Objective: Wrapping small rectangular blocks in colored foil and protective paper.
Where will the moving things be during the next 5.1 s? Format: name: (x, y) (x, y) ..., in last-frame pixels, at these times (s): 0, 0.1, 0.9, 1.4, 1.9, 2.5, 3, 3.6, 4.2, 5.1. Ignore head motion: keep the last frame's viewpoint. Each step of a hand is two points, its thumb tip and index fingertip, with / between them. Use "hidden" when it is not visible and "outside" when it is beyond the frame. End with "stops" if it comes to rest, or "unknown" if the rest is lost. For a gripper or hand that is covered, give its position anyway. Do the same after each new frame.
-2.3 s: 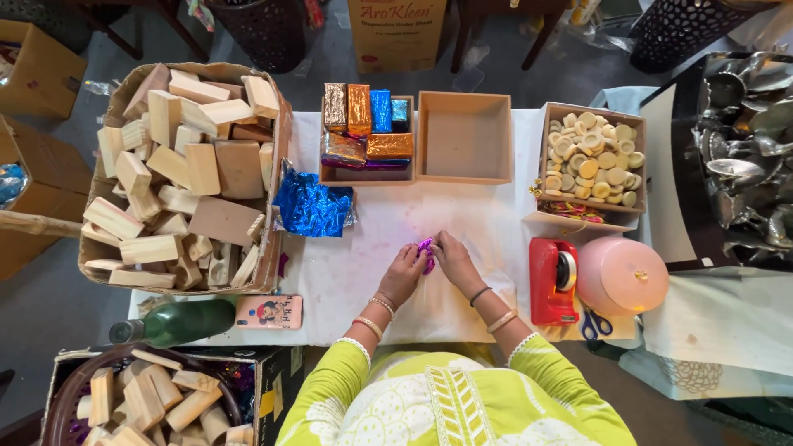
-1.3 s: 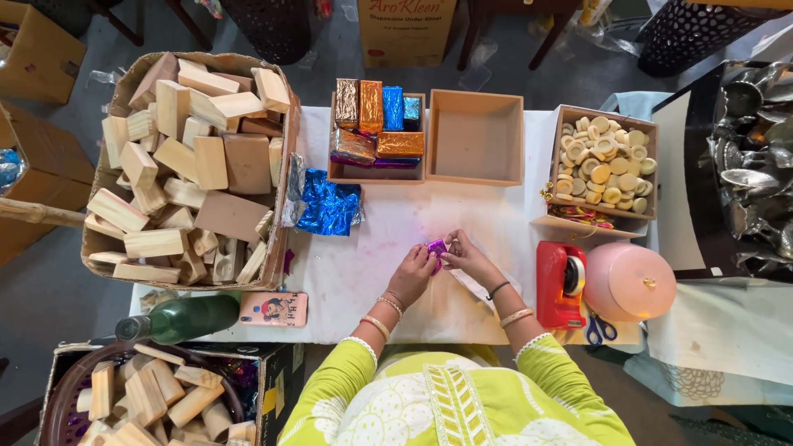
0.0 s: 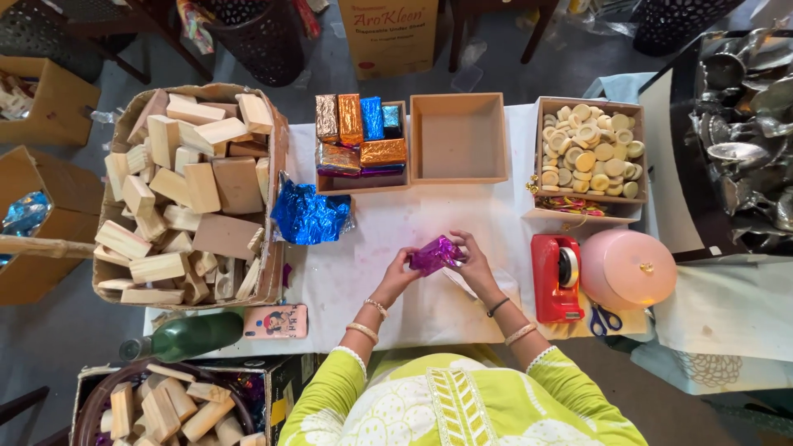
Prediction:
left hand: (423, 267)/(418, 248) (425, 269)/(419, 247) (428, 264)/(426, 243) (429, 264)/(426, 243) (430, 261)/(426, 246) (432, 260)/(425, 247) (432, 257)/(425, 245) (427, 258)/(424, 244) (435, 256)/(424, 247) (430, 250)/(424, 246)
right hand: (443, 262)/(451, 231) (437, 260)/(441, 233) (435, 252)/(438, 245) (438, 250)/(439, 242) (432, 247)/(430, 242) (437, 251)/(429, 244) (437, 258)/(444, 242) (435, 261)/(435, 250) (440, 248)/(439, 242) (439, 253)/(447, 240)

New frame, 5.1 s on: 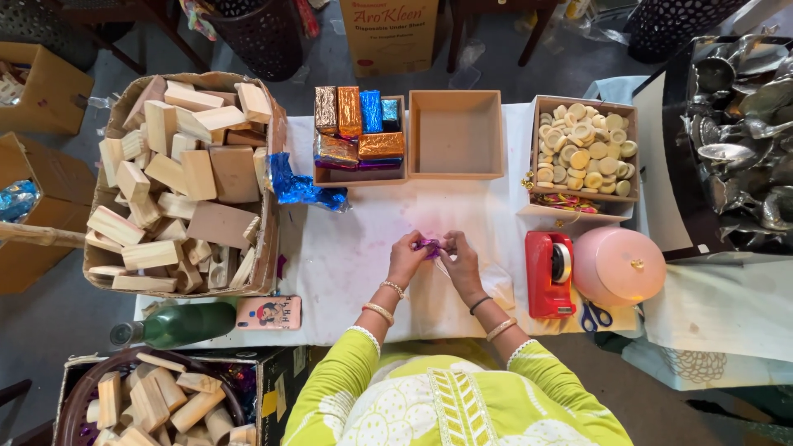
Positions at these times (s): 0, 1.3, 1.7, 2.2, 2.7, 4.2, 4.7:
left hand: (430, 246)/(424, 242) (428, 242)/(424, 239) (420, 241)/(420, 238) (420, 248)/(415, 247) (427, 260)/(427, 252) (421, 263)/(423, 245) (411, 259)/(424, 245)
right hand: (439, 249)/(448, 236) (438, 258)/(428, 244) (438, 257)/(428, 240) (434, 257)/(427, 241) (434, 251)/(429, 238) (433, 260)/(425, 247) (441, 245)/(440, 237)

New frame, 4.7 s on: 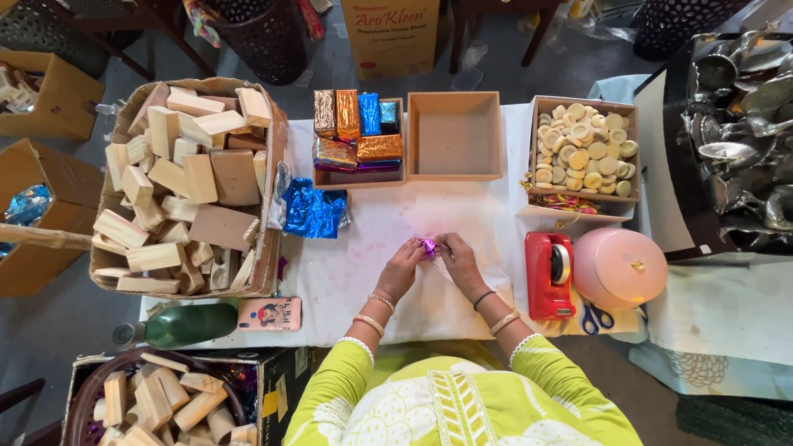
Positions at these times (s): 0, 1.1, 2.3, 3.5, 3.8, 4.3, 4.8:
right hand: (440, 246)/(439, 238) (438, 267)/(430, 251) outside (579, 300)/(582, 301) (581, 309)/(588, 307) (576, 318)/(581, 318) (528, 321)/(531, 322)

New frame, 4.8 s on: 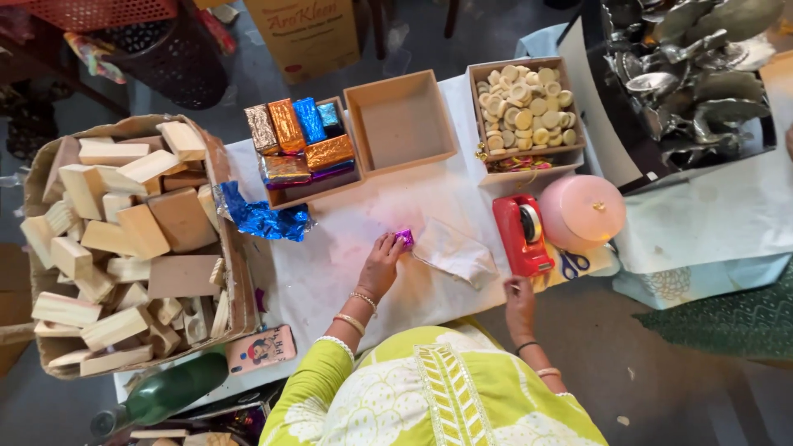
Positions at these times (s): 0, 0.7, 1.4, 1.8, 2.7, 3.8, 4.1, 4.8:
magenta foil-wrapped block: (404, 239) (399, 235) (402, 237) (402, 236) (405, 245) (408, 240) (401, 197) (354, 120)
left hand: (390, 257)/(401, 237) (390, 255)/(398, 237) (391, 255)/(396, 237) (390, 253)/(396, 236) (399, 266)/(404, 249) (441, 374)/(443, 360) (404, 302)/(400, 288) (349, 269)/(341, 250)
right hand: (506, 281)/(510, 281) (401, 235)/(407, 233) (405, 240)/(409, 228) (406, 242)/(405, 227) (419, 240)/(411, 240) (414, 247)/(413, 228) (404, 210)/(407, 188) (358, 132)/(360, 107)

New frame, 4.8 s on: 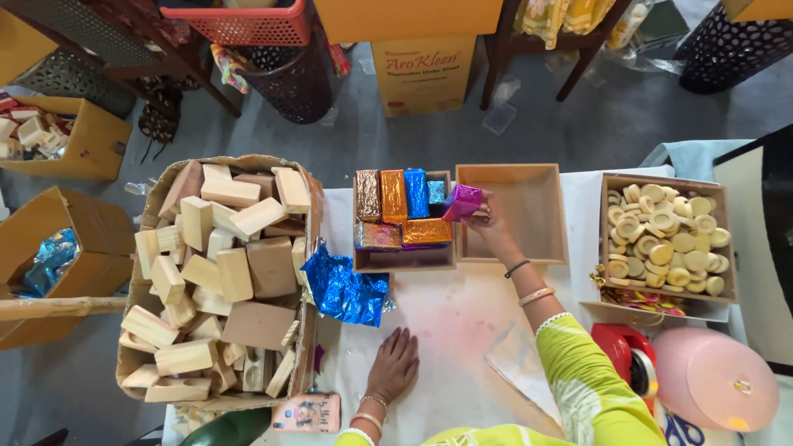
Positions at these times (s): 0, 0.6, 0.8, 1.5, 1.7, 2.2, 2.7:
magenta foil-wrapped block: (462, 203) (449, 202) stops
right hand: (464, 219)/(474, 194) (453, 216)/(456, 192) (448, 214)/(452, 190) (439, 209)/(449, 190) (434, 209)/(446, 191) (437, 210)/(447, 190) (496, 299)/(503, 284)

